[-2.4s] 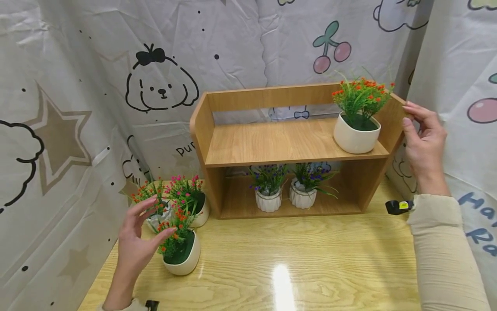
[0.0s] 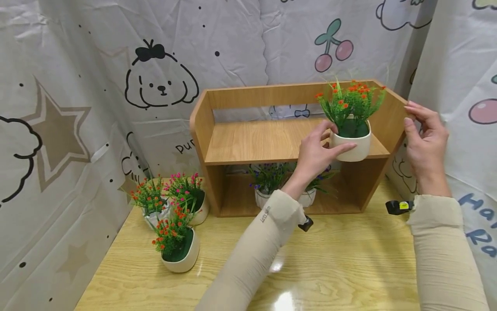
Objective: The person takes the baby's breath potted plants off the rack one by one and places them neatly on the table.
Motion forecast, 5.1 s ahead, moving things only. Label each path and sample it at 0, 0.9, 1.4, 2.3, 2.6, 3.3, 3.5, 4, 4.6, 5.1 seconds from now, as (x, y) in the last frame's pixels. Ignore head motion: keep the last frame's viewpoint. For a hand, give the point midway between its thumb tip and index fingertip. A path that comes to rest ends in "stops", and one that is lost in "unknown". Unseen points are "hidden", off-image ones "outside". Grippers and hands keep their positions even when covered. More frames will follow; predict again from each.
orange flowers in cream pot: (351, 126) (312, 133) (284, 146) (210, 174) (179, 185) (122, 217) (109, 220) (118, 230) (129, 240) (134, 244)
left hand: (342, 140) (302, 150) (274, 165) (204, 193) (177, 206) (125, 236) (115, 240) (121, 248) (130, 253) (133, 255)

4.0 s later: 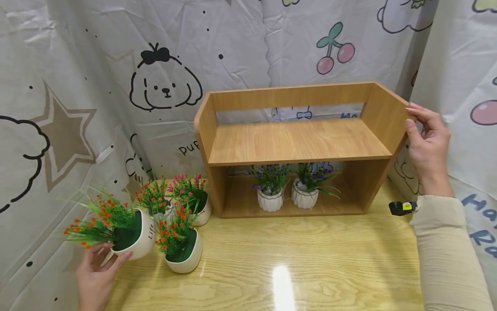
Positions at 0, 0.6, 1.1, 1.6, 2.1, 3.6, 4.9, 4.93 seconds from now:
orange flowers in cream pot: (123, 230) (133, 240) (138, 245) (141, 244) stops
left hand: (125, 248) (134, 253) (137, 255) (141, 256) (144, 258) (123, 238) (262, 192) (263, 191)

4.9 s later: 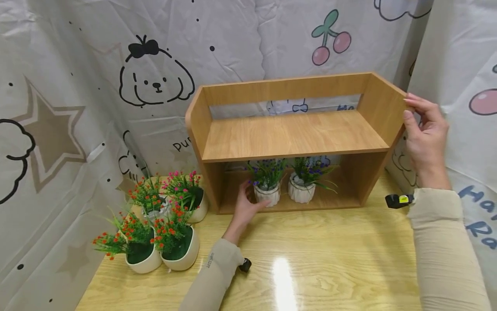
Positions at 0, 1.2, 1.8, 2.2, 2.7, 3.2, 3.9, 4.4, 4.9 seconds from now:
purple flowers in white ribbed pot: (267, 183) (266, 183) (261, 188) (257, 196) (249, 209) (240, 220) (227, 231) stops
left hand: (259, 187) (265, 185) (262, 190) (258, 198) (250, 212) (240, 222) (227, 233) stops

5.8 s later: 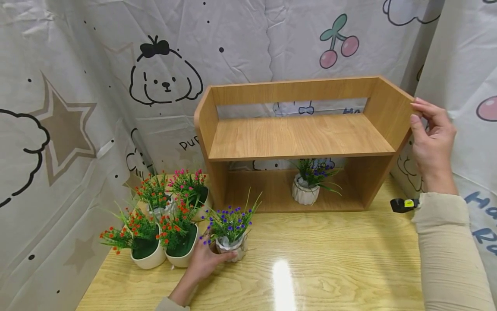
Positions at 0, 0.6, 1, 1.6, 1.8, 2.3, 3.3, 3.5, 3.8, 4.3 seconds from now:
purple flowers in white ribbed pot: (308, 181) (308, 181) (308, 181) (308, 181) (308, 181) (308, 181) (307, 182) (307, 182) (306, 183) (303, 192)
left hand: (230, 235) (230, 234) (224, 228) (204, 156) (197, 130) (209, 116) stops
right hand: (408, 111) (408, 111) (408, 110) (382, 134) (365, 155) (337, 183) (304, 186) (304, 186) (306, 195) (299, 196)

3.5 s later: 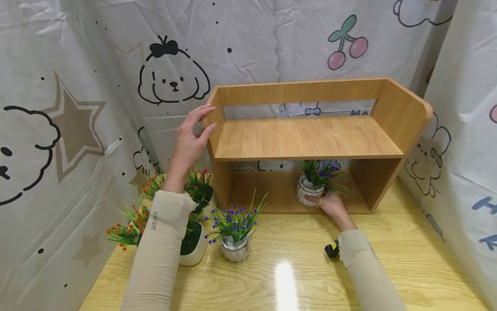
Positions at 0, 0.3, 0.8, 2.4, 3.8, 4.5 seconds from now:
purple flowers in white ribbed pot: (312, 183) (312, 185) (309, 194) hidden (290, 235) (290, 235)
right hand: (310, 188) (311, 197) (304, 197) unknown

